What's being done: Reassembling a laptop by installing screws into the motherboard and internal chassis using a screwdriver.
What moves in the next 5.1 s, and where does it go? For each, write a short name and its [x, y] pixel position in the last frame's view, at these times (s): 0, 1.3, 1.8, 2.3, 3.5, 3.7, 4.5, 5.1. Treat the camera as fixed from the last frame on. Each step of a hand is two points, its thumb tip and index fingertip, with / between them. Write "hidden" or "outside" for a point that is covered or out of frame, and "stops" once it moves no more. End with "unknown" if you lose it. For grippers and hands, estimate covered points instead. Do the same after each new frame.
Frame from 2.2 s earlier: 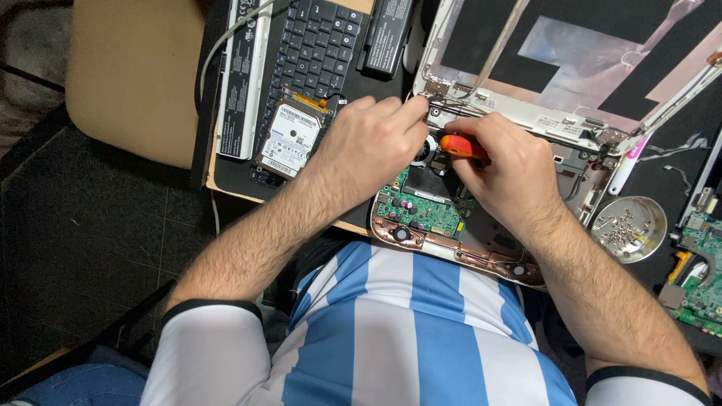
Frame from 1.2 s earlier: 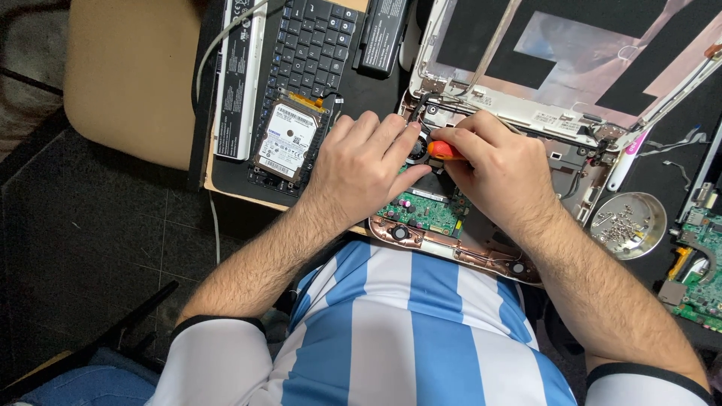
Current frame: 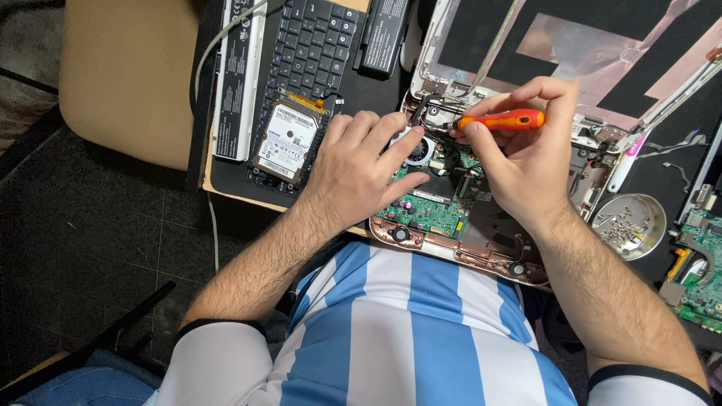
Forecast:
left hand: [429, 176]/[417, 130] [420, 144]/[415, 133] [422, 141]/[417, 133] [423, 139]/[415, 134] [425, 128]/[413, 136] stops
right hand: [471, 122]/[516, 102] [461, 126]/[498, 117] [463, 121]/[501, 114] [464, 117]/[497, 111] [465, 112]/[493, 120] stops

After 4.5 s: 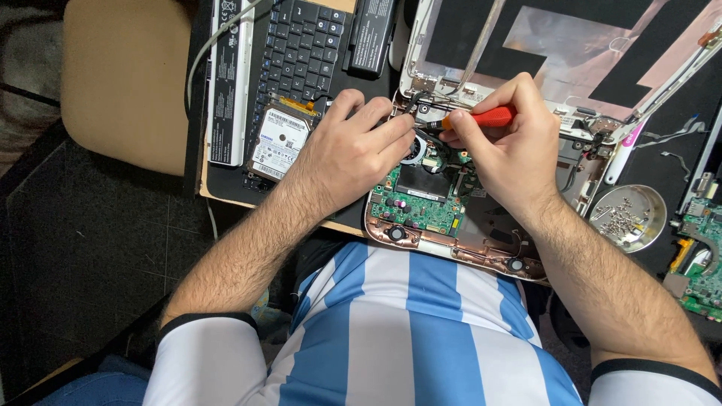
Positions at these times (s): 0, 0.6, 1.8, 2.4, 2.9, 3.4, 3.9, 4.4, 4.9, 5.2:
orange-handled screwdriver: [469, 120] [468, 120] [470, 121] [468, 123] [469, 121] [468, 122] [448, 140] [470, 135] [474, 132] [478, 132]
left hand: [416, 127]/[406, 136] [416, 127]/[404, 137] [416, 129]/[407, 134] [415, 127]/[405, 135] [414, 124]/[405, 134] [414, 124]/[405, 136] [404, 145]/[400, 131] [411, 156]/[407, 131] [416, 151]/[411, 128] [418, 152]/[413, 128]
right hand: [454, 107]/[483, 116] [453, 108]/[483, 116] [454, 109]/[485, 119] [452, 111]/[483, 119] [454, 109]/[485, 118] [452, 109]/[482, 121] [442, 137]/[452, 145] [454, 129]/[484, 131] [458, 123]/[490, 123] [463, 121]/[503, 119]

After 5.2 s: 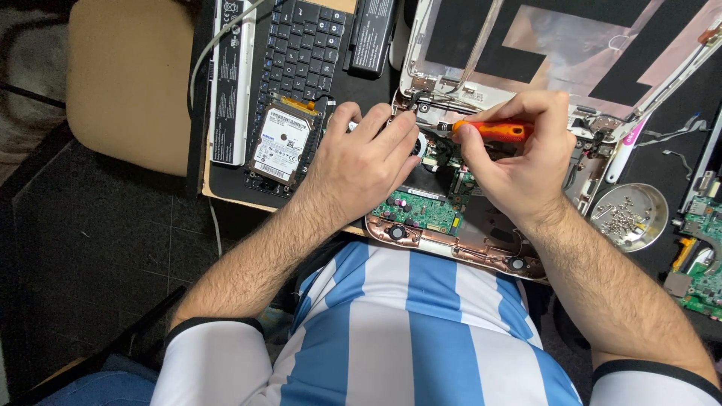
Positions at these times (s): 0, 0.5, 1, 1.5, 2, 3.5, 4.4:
orange-handled screwdriver: [479, 131] [480, 131] [490, 131] [485, 136] [487, 139] [462, 133] [551, 191]
black laptop cable: [434, 136] [435, 137] [440, 138] [439, 139] [441, 140] [432, 133] [464, 162]
left hand: [420, 151]/[415, 127] [420, 152]/[416, 133] [426, 167]/[424, 137] [422, 164]/[423, 133] [426, 159]/[415, 131] [422, 149]/[406, 126] [441, 168]/[439, 142]
right hand: [464, 120]/[504, 118] [470, 121]/[515, 115] [471, 118]/[519, 104] [470, 122]/[512, 109] [468, 123]/[507, 114] [449, 125]/[482, 128] [540, 170]/[563, 152]

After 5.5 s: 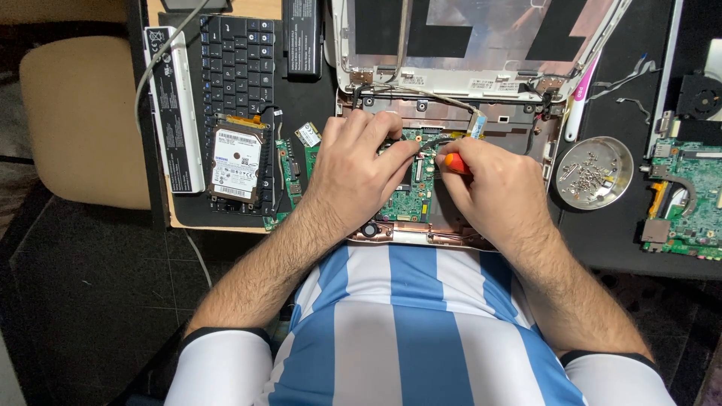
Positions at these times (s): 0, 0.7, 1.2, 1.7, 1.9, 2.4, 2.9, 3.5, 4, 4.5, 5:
orange-handled screwdriver: [451, 162] [450, 165] [449, 172] [452, 200] [457, 208] [452, 203] [450, 201] stops
left hand: [411, 151]/[409, 147] [426, 153]/[419, 147] [423, 146]/[436, 134] [423, 146]/[429, 141] [422, 144]/[428, 139] [422, 148]/[430, 133] [419, 148]/[427, 145] [420, 147]/[434, 131] [419, 146]/[433, 131] [421, 148]/[432, 134] [418, 147]/[433, 126]
right hand: [448, 166]/[444, 151] [445, 172]/[449, 165] [436, 181]/[440, 165] [446, 200]/[446, 191] [447, 202]/[450, 198] [443, 200]/[445, 195] stops

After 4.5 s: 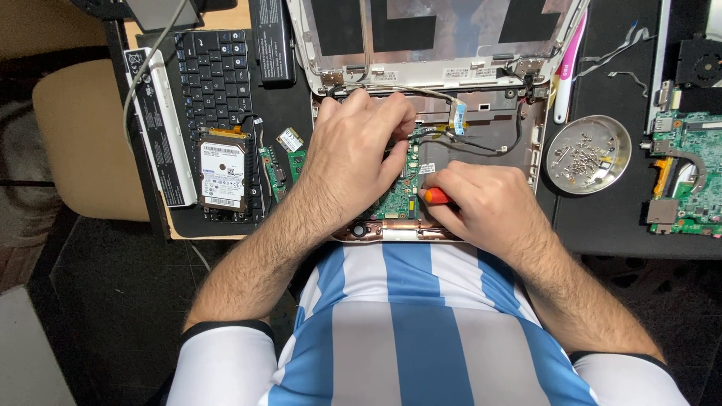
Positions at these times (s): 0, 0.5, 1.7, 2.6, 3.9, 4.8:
orange-handled screwdriver: [433, 195] [433, 194] [429, 182] [432, 158] [486, 196] [472, 196]
black laptop cable: [419, 133] [417, 131] [406, 140] [407, 139] [400, 143] [400, 140]
left hand: [400, 145]/[407, 131] [398, 144]/[407, 122] [389, 157]/[394, 145] [392, 144]/[389, 151] [373, 153]/[358, 166] [381, 147]/[374, 153]
right hand: [429, 195]/[433, 187] [427, 197]/[432, 186] [415, 183]/[408, 146] [429, 159]/[424, 151] [474, 192]/[466, 179] [459, 191]/[453, 182]

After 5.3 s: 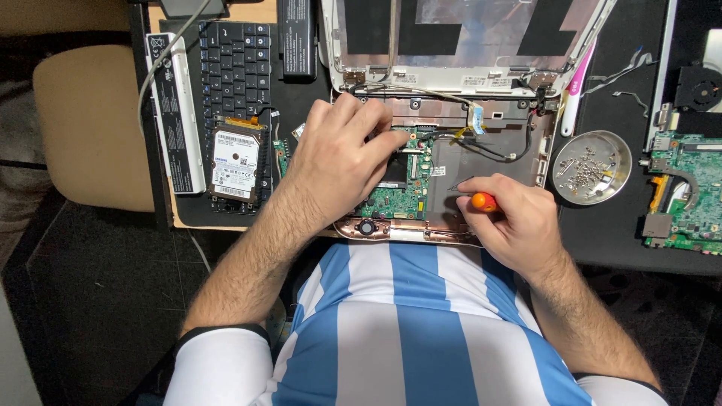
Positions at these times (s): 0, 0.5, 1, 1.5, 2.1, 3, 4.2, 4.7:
orange-handled screwdriver: [479, 201] [477, 200] [476, 201] [474, 202] [473, 200] [477, 199] [445, 180] [434, 197]
black laptop cable: [417, 134] [413, 138] [413, 135] [411, 140] [412, 147] stops
left hand: [396, 140]/[393, 141] [402, 140]/[386, 140] [397, 115]/[392, 114] [390, 154]/[374, 145] [403, 165]/[393, 168] [395, 178]/[399, 161] [385, 175]/[385, 169] [381, 179]/[384, 173]
right hand: [466, 197]/[462, 186] [463, 196]/[460, 186] [461, 197]/[459, 189] [459, 198]/[460, 191] [459, 197]/[457, 188] [459, 196]/[458, 189] [420, 179]/[435, 168] [412, 191]/[428, 186]

